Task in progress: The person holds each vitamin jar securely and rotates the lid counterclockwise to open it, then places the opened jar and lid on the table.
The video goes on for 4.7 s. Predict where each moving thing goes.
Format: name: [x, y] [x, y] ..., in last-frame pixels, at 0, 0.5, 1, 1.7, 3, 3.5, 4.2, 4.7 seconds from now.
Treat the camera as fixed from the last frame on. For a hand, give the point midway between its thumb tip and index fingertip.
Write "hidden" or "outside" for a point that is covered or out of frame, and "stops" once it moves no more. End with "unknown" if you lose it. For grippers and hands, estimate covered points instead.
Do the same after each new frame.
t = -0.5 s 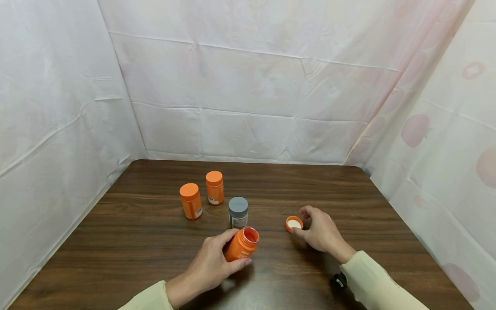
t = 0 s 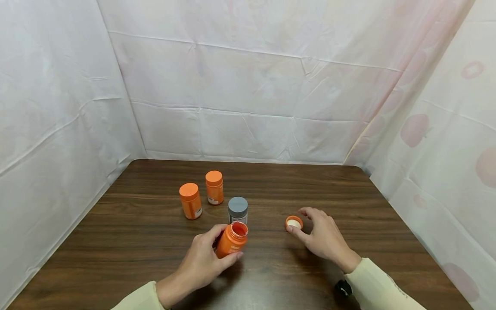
open orange vitamin jar: [233, 239] [219, 237] [207, 233] [185, 224] [164, 208] [161, 209] stops
left hand: [238, 245] [224, 242] [211, 238] [187, 225] [160, 209] [156, 211] [159, 197] [175, 194]
right hand: [292, 221] [289, 227] [283, 236] [280, 247] [283, 255] stops

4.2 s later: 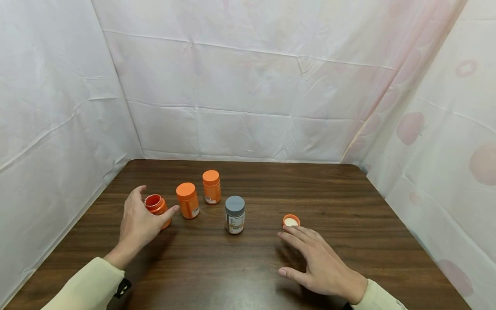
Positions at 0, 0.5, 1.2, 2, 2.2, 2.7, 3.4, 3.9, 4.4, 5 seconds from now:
orange vitamin jar with lid: [188, 201] [188, 201] [188, 201] [188, 201] [188, 201] [187, 199] [187, 197] [188, 199] [191, 204] [194, 212]
left hand: [156, 197] [171, 194] [184, 196] [185, 194] [185, 195] [186, 199] [185, 198] [186, 200] [190, 206] [194, 213]

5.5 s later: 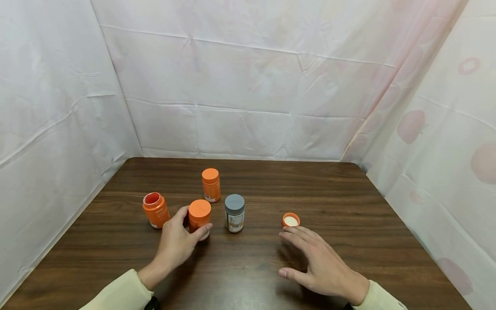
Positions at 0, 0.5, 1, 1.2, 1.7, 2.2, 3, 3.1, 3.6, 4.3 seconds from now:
orange vitamin jar with lid: [200, 217] [206, 225] [216, 233] [220, 236] [230, 242] [239, 246] [251, 249] [253, 250] [258, 254] [259, 255]
left hand: [202, 218] [209, 228] [219, 235] [224, 239] [234, 247] [243, 251] [254, 256] [256, 258] [260, 262] [260, 262]
right hand: [279, 256] [279, 255] [279, 254] [279, 255] [276, 255] [274, 254] [271, 251] [270, 251] [268, 252] [263, 253]

